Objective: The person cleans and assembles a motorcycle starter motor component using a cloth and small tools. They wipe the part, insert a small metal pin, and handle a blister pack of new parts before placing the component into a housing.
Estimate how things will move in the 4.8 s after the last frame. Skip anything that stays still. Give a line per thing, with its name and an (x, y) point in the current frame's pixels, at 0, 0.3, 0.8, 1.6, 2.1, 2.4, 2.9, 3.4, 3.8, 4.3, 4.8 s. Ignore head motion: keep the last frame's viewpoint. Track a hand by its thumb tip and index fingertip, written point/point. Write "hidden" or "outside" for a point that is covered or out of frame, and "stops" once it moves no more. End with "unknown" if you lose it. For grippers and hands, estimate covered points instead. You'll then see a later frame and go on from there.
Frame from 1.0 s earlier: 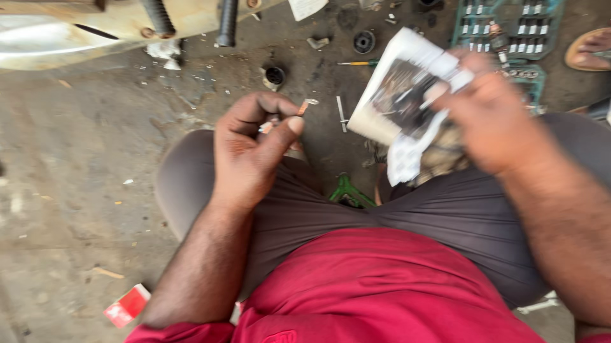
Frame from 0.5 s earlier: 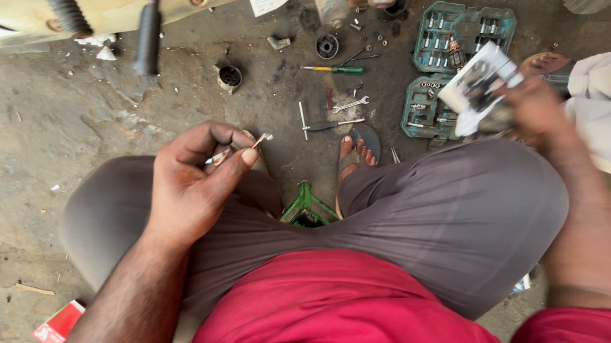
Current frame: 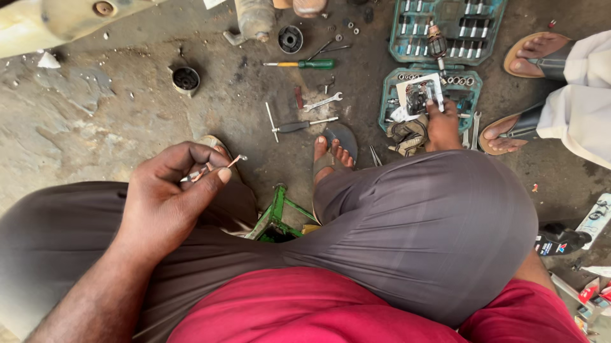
dirty cloth rag: (409, 136) (424, 139) (392, 162) (298, 229) (355, 154) (315, 117) (319, 110) stops
metal terminal bolt with copper wire: (194, 175) (203, 169) (191, 165) (221, 214) (96, 169) (51, 143) (125, 147) (176, 150) (199, 136) (269, 175) (244, 208)
carbon brush with copper lead and ring tab: (235, 161) (241, 152) (225, 149) (256, 217) (315, 142) (303, 106) hidden hidden hidden hidden hidden
starter motor end housing: (185, 79) (185, 79) (185, 79) (185, 79) (185, 79) (185, 79) (185, 79) (185, 79) (181, 80) (143, 96) outside
left hand: (223, 176)/(223, 167) (232, 167)/(232, 163) (215, 169)/(216, 164) (239, 231)/(247, 221) (108, 179)/(124, 179) (50, 153)/(68, 135) (194, 136)/(214, 117) (214, 125)/(226, 119) (179, 97)/(156, 39) (152, 97)/(97, 67) outside
right hand: (427, 82)/(432, 78) (434, 107)/(446, 105) (486, 192)/(499, 183) (262, 251)/(243, 212) (310, 136)/(315, 126) (286, 116)/(296, 102) (146, 155)/(151, 122) (138, 137)/(142, 133) (171, 127)/(167, 113) (282, 173)/(276, 168) (269, 216)/(260, 197)

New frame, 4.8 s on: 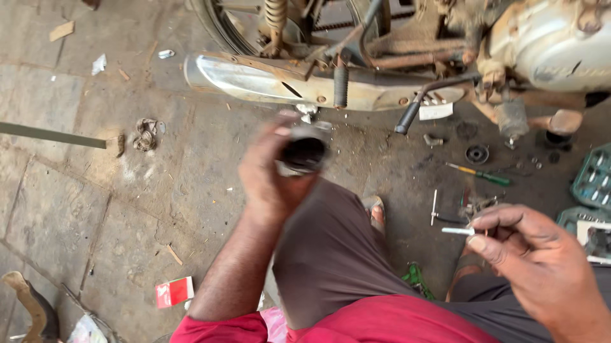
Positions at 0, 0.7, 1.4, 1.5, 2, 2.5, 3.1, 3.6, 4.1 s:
metal terminal bolt with copper wire: (460, 231) (501, 218) (492, 215) (484, 224) (490, 215) (476, 224) (468, 229) (473, 245) (478, 252)
starter motor end housing: (302, 154) (459, 178) (484, 217) (488, 217) (487, 217) (487, 228) (480, 237) (483, 240) (487, 243)
left hand: (323, 159)/(286, 137) (446, 192)/(462, 142) (459, 218)/(491, 182) (463, 228)/(490, 183) (464, 236)/(487, 182) (464, 237)/(493, 193) (456, 252)/(484, 195) (466, 258)/(490, 200) (466, 261)/(487, 202)
right hand: (481, 243)/(479, 227) (518, 246)/(517, 235) (514, 243)/(516, 242) (512, 242)/(512, 243) (501, 230)/(511, 225) (490, 238)/(496, 238) (484, 237)/(489, 228) (497, 241)/(502, 232) (502, 244)/(512, 233)

